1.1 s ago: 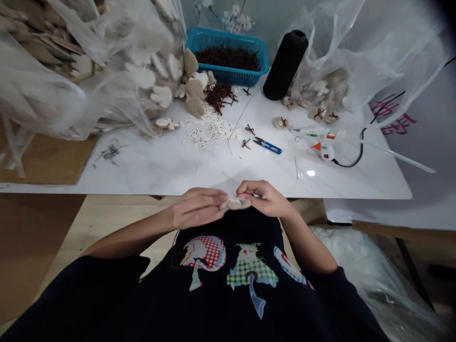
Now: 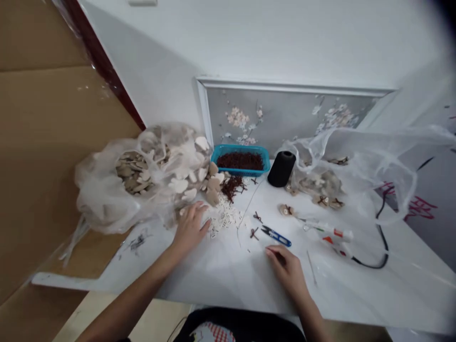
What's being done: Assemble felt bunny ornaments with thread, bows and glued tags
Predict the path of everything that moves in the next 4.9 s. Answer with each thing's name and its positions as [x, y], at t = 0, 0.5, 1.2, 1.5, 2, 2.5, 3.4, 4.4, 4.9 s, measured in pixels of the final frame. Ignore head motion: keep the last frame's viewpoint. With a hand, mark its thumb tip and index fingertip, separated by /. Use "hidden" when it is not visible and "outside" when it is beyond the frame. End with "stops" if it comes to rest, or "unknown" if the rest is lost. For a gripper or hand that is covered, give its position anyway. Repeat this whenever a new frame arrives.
beige felt bunny piece: [182, 213] [193, 208] [206, 202] stops
beige and cream felt bunny piece: [212, 197] [226, 199] [250, 247] [251, 250] [247, 252] [272, 238] [277, 228] [252, 213] [246, 235]
black thread strand: [244, 214] [244, 214] [244, 214] [244, 214] [244, 214] [244, 214] [268, 176] [253, 227] [256, 215]
left hand: [207, 214]/[204, 204] [230, 198]/[223, 198] [251, 265]/[256, 258] [250, 261]/[252, 253] [239, 260]/[244, 244] [267, 182]/[263, 179] [280, 171]/[277, 173] [247, 234]/[249, 238] [250, 216]/[252, 219]
right hand: [268, 249]/[262, 249] [269, 247]/[267, 235] [258, 262]/[254, 259] [255, 260]/[254, 257] [257, 256]/[252, 260] [279, 248]/[278, 251] [283, 237]/[284, 241] [260, 218]/[258, 223] [257, 237]/[252, 245]

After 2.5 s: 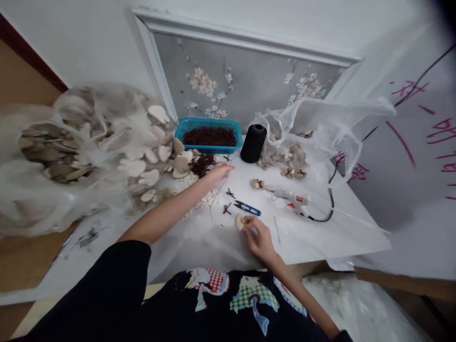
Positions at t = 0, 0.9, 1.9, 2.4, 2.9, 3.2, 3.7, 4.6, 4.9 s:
beige and cream felt bunny piece: [240, 221] [244, 211] [219, 200] [213, 224] [222, 217] [227, 213] [229, 222] [228, 230] [231, 230]
black thread strand: [217, 192] [236, 161] [222, 213] [224, 201] [225, 224] [232, 222] [232, 211] [237, 218] [238, 220]
left hand: [235, 167]/[231, 164] [248, 154]/[246, 157] [216, 221]/[218, 224] [218, 203]/[220, 206] [218, 227]/[222, 228] [229, 226]/[228, 231] [233, 217]/[228, 226] [237, 214]/[240, 215] [232, 228]/[241, 226]
right hand: [246, 229]/[245, 232] [250, 219]/[251, 222] [228, 204]/[225, 210] [224, 223]/[218, 233] [228, 229]/[221, 236] [235, 217]/[234, 221] [236, 227]/[237, 230] [233, 235]/[231, 239] [234, 233]/[232, 235]

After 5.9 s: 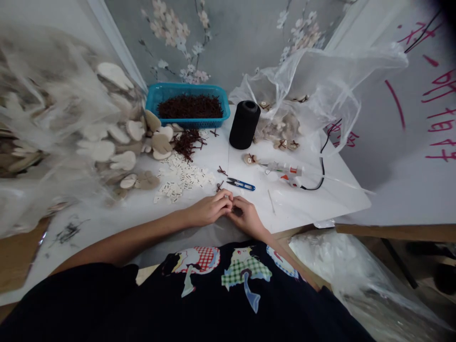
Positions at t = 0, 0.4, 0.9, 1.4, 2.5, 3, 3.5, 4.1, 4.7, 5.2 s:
beige and cream felt bunny piece: [224, 214] [225, 216] [228, 215] [230, 206] [226, 210] [223, 208] [215, 203] [193, 182] [199, 185] [204, 187]
black thread strand: [229, 185] [229, 200] [231, 204] [229, 197] [229, 202] [222, 190] [212, 216] [195, 212] [203, 220] [205, 225]
left hand: [228, 209]/[228, 212] [227, 205]/[225, 205] [231, 206]/[226, 205] [226, 203]/[217, 210] [233, 183]/[220, 193] [223, 172]/[215, 180] [215, 202]/[206, 203] [198, 188]/[189, 185] [202, 184]/[194, 183] [208, 191]/[206, 187]
right hand: [225, 210]/[224, 212] [230, 215]/[227, 218] [234, 208]/[233, 212] [237, 201]/[239, 206] [230, 215]/[229, 215] [231, 214]/[227, 212] unknown

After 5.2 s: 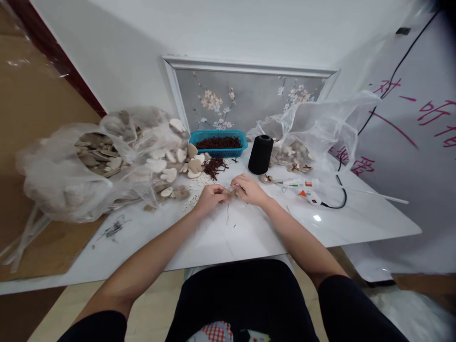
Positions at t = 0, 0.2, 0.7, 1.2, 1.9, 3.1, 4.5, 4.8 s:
beige and cream felt bunny piece: [228, 193] [229, 195] [225, 184] [230, 193] [230, 192] [236, 197] [240, 205] [240, 204]
left hand: [231, 196]/[229, 194] [233, 200]/[232, 196] [223, 183]/[219, 183] [234, 197]/[232, 194] [235, 196]/[231, 193] [235, 201]/[232, 203] [235, 216]/[231, 220] [235, 215]/[230, 222]
right hand: [235, 187]/[232, 190] [237, 185]/[235, 189] [234, 187]/[232, 191] [235, 187]/[233, 191] [232, 191]/[235, 193] [235, 193]/[239, 195] [242, 201]/[229, 193] [243, 200]/[232, 194]

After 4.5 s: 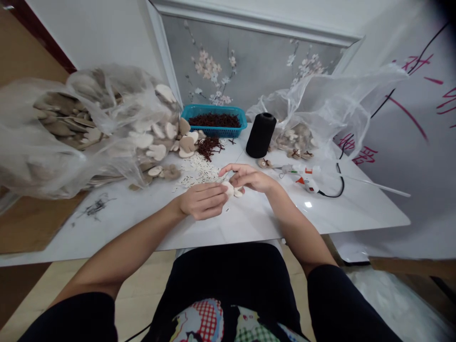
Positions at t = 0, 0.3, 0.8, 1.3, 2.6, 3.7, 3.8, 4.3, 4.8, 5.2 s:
beige felt bunny piece: [171, 172] [171, 172] [171, 172] [171, 172] [171, 172] [171, 172] [171, 172] [171, 172] [171, 172] [188, 181]
beige and cream felt bunny piece: [232, 190] [231, 189] [227, 187] [232, 187] [229, 178] [230, 182] [231, 184] [232, 181] [229, 175] [248, 149]
left hand: [225, 201]/[221, 205] [225, 200]/[219, 207] [224, 197]/[217, 205] [225, 201]/[222, 209] [233, 180]/[221, 178] [235, 189]/[227, 192] [236, 191]/[230, 194] [238, 192]/[229, 198] [233, 186]/[225, 190] [185, 171]/[179, 167]
right hand: [234, 186]/[220, 176] [235, 185]/[223, 178] [234, 190]/[219, 180] [228, 177]/[219, 180] [230, 172]/[236, 181] [229, 179]/[233, 184] [229, 179]/[234, 184] [230, 179]/[239, 183] [229, 186]/[235, 189] [242, 152]/[244, 161]

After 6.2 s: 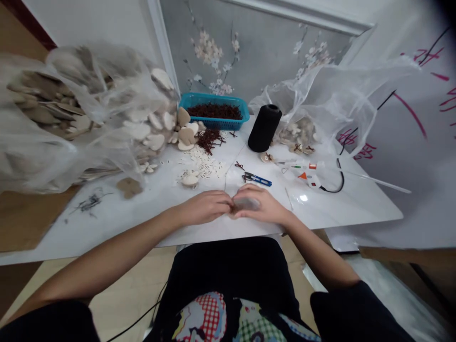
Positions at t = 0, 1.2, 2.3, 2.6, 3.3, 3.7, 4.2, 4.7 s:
beige felt bunny piece: [244, 203] [218, 202] [229, 186] [228, 186] [229, 186] [224, 182] stops
white hot glue gun: [307, 170] [307, 170] [272, 188] [270, 189] [271, 190] [279, 188] [273, 191] [274, 192]
left hand: [227, 208]/[231, 215] [214, 205]/[214, 197] [228, 193]/[225, 190] [229, 191]/[222, 191] [230, 191]/[220, 190] [225, 186]/[215, 186] stops
right hand: [236, 212]/[233, 197] [306, 182]/[319, 178] [261, 195]/[265, 198] [263, 197]/[266, 200] [264, 198]/[269, 199] [267, 196]/[275, 206] [266, 200]/[268, 199] [267, 201]/[269, 201]

